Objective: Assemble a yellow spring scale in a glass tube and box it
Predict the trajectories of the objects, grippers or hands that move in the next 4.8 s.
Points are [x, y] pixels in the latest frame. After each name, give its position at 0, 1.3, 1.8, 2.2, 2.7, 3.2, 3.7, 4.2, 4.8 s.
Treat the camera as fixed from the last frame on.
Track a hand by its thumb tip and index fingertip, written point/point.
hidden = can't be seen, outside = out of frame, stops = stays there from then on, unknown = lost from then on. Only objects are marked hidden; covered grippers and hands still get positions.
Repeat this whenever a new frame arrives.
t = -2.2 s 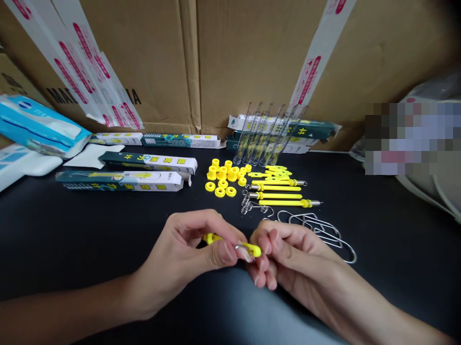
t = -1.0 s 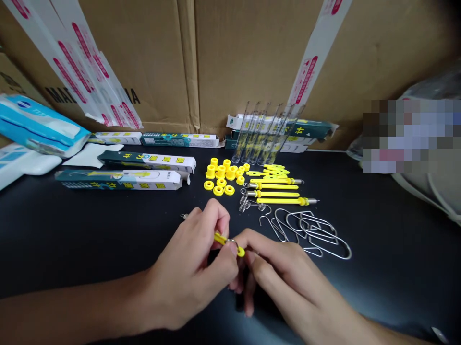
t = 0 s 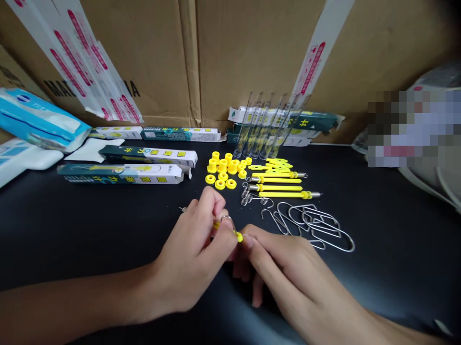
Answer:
yellow rod with spring and collar: [217, 225] [226, 234] [222, 226] [220, 228] [238, 243] [240, 243] [214, 222] [218, 224] [214, 226]
metal wire hook: [232, 225] [234, 237] [241, 232] [239, 234] [240, 241] [247, 236] [241, 216] [246, 213] [242, 219]
left hand: [228, 218]/[220, 228] [228, 223]/[222, 234] [236, 221]/[251, 229] [233, 224]/[244, 239] [220, 235]/[232, 263] [216, 235]/[231, 259] [234, 216]/[234, 214] [252, 222]/[246, 216] [259, 223]/[242, 223]
right hand: [241, 238]/[241, 273] [234, 240]/[256, 286] [244, 227]/[254, 258] [244, 237]/[259, 263] [249, 240]/[265, 273] [235, 264]/[256, 286] [245, 223]/[247, 231] [249, 228]/[255, 241] [251, 219]/[252, 240]

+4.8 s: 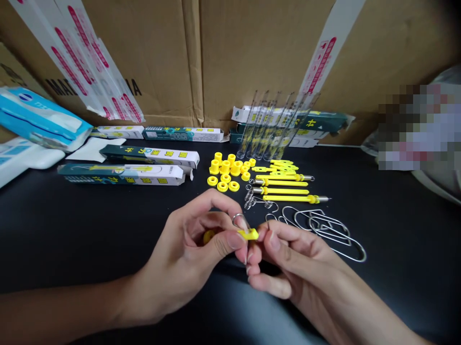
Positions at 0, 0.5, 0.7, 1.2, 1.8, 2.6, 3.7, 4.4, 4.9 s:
yellow rod with spring and collar: [216, 235] [216, 236] [218, 240] [215, 238] [215, 238] [215, 240] [227, 259] [228, 269] [232, 261]
metal wire hook: [246, 227] [247, 226] [248, 226] [246, 233] [247, 240] [246, 247] [238, 258] [235, 266] [241, 258]
left hand: [265, 232]/[246, 232] [257, 233]/[244, 231] [261, 238]/[242, 229] [272, 239]/[241, 244] [267, 239]/[236, 248] [250, 243]/[229, 261] [251, 202]/[234, 281] [231, 233]/[212, 280] [236, 216]/[231, 272]
right hand: [256, 226]/[257, 250] [252, 235]/[256, 253] [252, 239]/[258, 257] [251, 241]/[254, 262] [257, 232]/[257, 258] [254, 240]/[249, 242] [245, 265]/[247, 276] [235, 283]/[248, 289] [256, 260]/[248, 247]

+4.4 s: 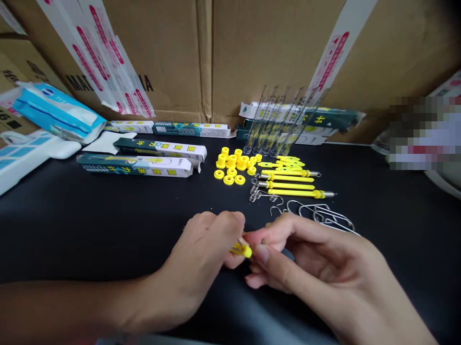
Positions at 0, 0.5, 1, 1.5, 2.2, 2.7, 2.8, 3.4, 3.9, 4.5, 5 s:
yellow rod with spring and collar: [235, 249] [238, 242] [234, 227] [238, 234] [234, 228] [224, 234] [222, 235] [221, 226] [220, 224] [230, 219] [229, 219]
metal wire hook: [242, 244] [248, 237] [248, 219] [250, 214] [258, 221] [258, 228] [260, 228] [254, 220] [250, 213] [258, 216] [256, 217]
left hand: [238, 217]/[219, 259] [243, 202]/[237, 253] [244, 193]/[234, 239] [240, 197]/[243, 228] [258, 214]/[248, 225] [273, 228]/[256, 223] [270, 230]/[256, 233] [259, 221]/[250, 223] [267, 222]/[247, 220] [272, 225]/[256, 222] [283, 221]/[251, 221]
right hand: [243, 253]/[254, 262] [261, 240]/[255, 226] [263, 223]/[249, 220] [263, 215]/[254, 213] [258, 232]/[262, 237] [312, 260]/[262, 251] [292, 264]/[259, 256] [255, 234]/[246, 215] [256, 233]/[260, 246] [265, 215]/[264, 227] [260, 230]/[266, 228]

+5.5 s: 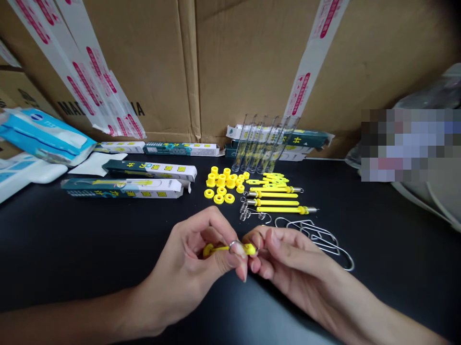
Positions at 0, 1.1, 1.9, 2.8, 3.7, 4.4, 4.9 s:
yellow rod with spring and collar: [215, 250] [215, 258] [228, 275] [222, 284] [225, 280] [226, 284] [227, 275]
metal wire hook: [243, 248] [239, 256] [238, 267] [231, 280] [232, 281] [230, 290] [232, 285]
left hand: [258, 250]/[233, 256] [245, 264]/[219, 267] [246, 246]/[227, 256] [249, 248]/[225, 288] [244, 241]/[214, 280] [246, 226]/[221, 290] [243, 237]/[214, 271]
right hand: [260, 232]/[258, 259] [250, 265]/[266, 271] [246, 295]/[287, 300] [229, 317]/[273, 327] [240, 308]/[279, 303] [232, 339]/[266, 326] [230, 327]/[265, 324]

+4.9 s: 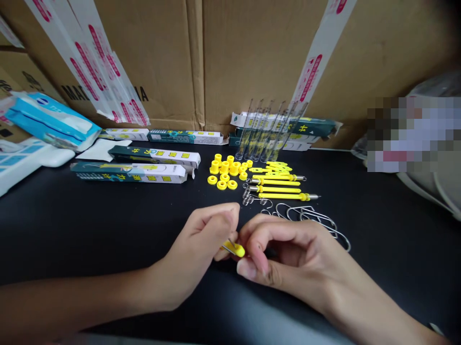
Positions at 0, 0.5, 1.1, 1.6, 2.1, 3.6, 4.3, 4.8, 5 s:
yellow rod with spring and collar: [228, 245] [229, 232] [231, 226] [231, 232] [233, 236] [216, 200] [233, 218] [233, 188] [227, 187]
metal wire hook: [233, 251] [234, 242] [240, 233] [238, 240] [238, 243] [255, 207] [251, 253] [241, 248] [239, 250]
left hand: [244, 212]/[217, 242] [238, 203]/[213, 225] [228, 198]/[215, 217] [225, 200]/[217, 220] [230, 204]/[218, 222] [213, 198]/[223, 197] [223, 209]/[232, 217] [237, 218]/[237, 207] [231, 191]/[229, 188]
right hand: [231, 283]/[262, 282] [237, 259]/[253, 264] [245, 251]/[253, 248] [243, 253]/[251, 249] [236, 242]/[228, 243] [264, 212]/[258, 213] [241, 230]/[238, 230] [240, 222]/[242, 221] [239, 222]/[240, 221]

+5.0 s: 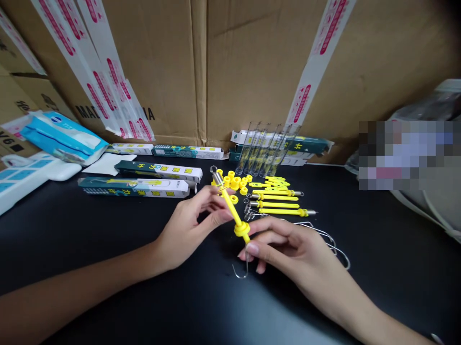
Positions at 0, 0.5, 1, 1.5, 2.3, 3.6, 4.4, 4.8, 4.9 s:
yellow rod with spring and collar: [230, 205] [224, 213] [226, 217] [213, 218] [201, 219] [218, 240] [213, 240] stops
metal wire hook: [243, 268] [236, 259] [231, 274] [214, 262] [188, 260] [182, 308] [177, 302] [172, 306] [170, 306]
flat yellow plastic tab: [259, 185] [259, 185] [259, 185] [259, 185] [261, 184] [255, 226] [249, 231] [245, 229] [245, 234]
left hand: [234, 210]/[232, 206] [230, 196]/[239, 207] [237, 202]/[235, 200] [225, 194]/[238, 200] [219, 191]/[238, 207] [236, 235]/[235, 231] [235, 227]/[231, 233] [236, 231]/[235, 244] [235, 231]/[233, 248]
right hand: [243, 241]/[243, 238] [232, 250]/[231, 229] [226, 253]/[228, 252] [261, 211]/[254, 203] [257, 180]/[258, 184] [253, 228]/[244, 224] [245, 230]/[237, 236] [241, 229]/[238, 239] [242, 231]/[239, 241]

